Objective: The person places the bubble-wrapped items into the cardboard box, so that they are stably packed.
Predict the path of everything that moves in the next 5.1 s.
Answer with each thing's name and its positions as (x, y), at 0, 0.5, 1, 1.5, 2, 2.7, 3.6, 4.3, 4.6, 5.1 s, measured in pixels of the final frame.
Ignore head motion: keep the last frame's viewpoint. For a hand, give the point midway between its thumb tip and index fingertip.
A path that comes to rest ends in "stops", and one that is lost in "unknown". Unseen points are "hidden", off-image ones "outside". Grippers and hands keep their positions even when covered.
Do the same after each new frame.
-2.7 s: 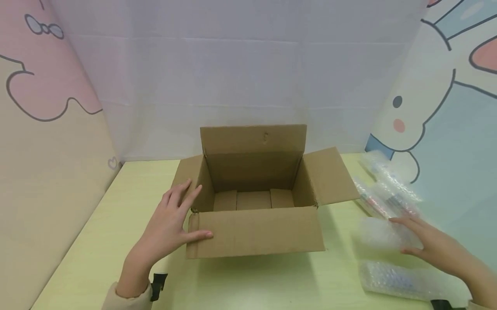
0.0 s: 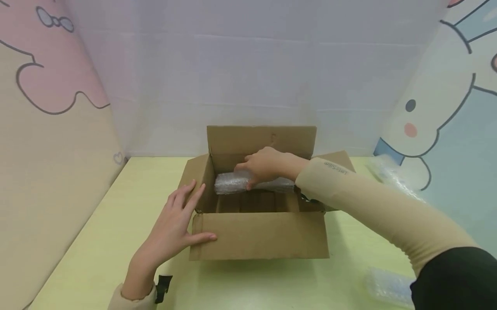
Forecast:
white bubble-wrapped item: (255, 183) (250, 191) (257, 200) stops
bubble-wrapped blue item: (392, 288) (392, 288) (392, 288) (392, 288) (392, 288) (392, 288) (392, 288) (392, 288) (392, 288) (439, 301)
right hand: (239, 181) (236, 191) (243, 199) (246, 198) (245, 190) (257, 182) (381, 201) (402, 260) (402, 275) (407, 287)

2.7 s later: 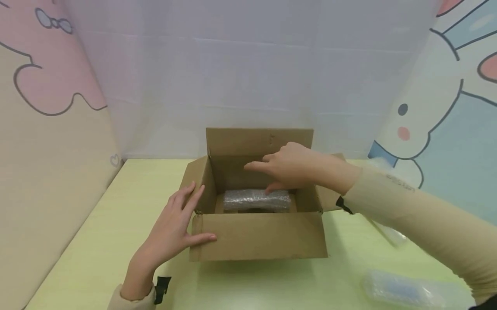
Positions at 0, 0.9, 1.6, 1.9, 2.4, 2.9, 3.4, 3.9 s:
bubble-wrapped blue item: (413, 291) (413, 291) (413, 291) (413, 291) (420, 288) (435, 244) (422, 175) (320, 167)
right hand: (256, 183) (377, 201) (397, 258) (397, 273) (401, 285) (422, 242) (407, 175) (304, 166)

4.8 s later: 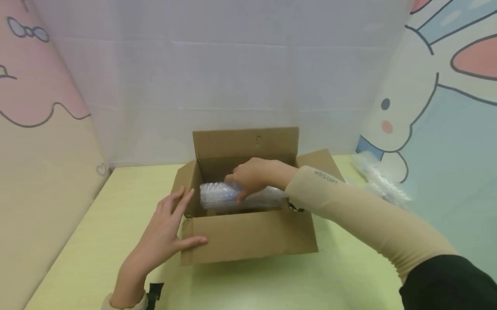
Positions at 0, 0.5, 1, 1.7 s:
bubble-wrapped blue item: (245, 195) (244, 202) (241, 207) (245, 212)
right hand: (231, 194) (230, 199) (231, 212) (234, 184)

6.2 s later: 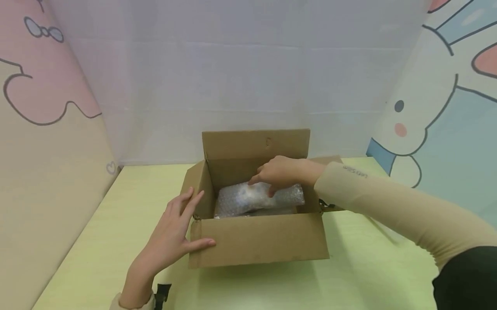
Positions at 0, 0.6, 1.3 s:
right hand: (258, 192) (263, 193) (294, 149)

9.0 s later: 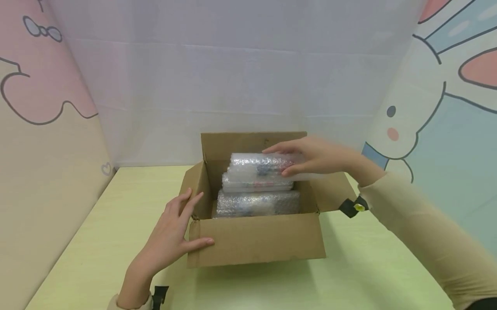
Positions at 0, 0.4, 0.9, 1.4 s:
bubble-wrapped black and red item: (276, 166) (261, 188) (258, 207) (262, 212)
right hand: (271, 166) (255, 188) (252, 205) (254, 205)

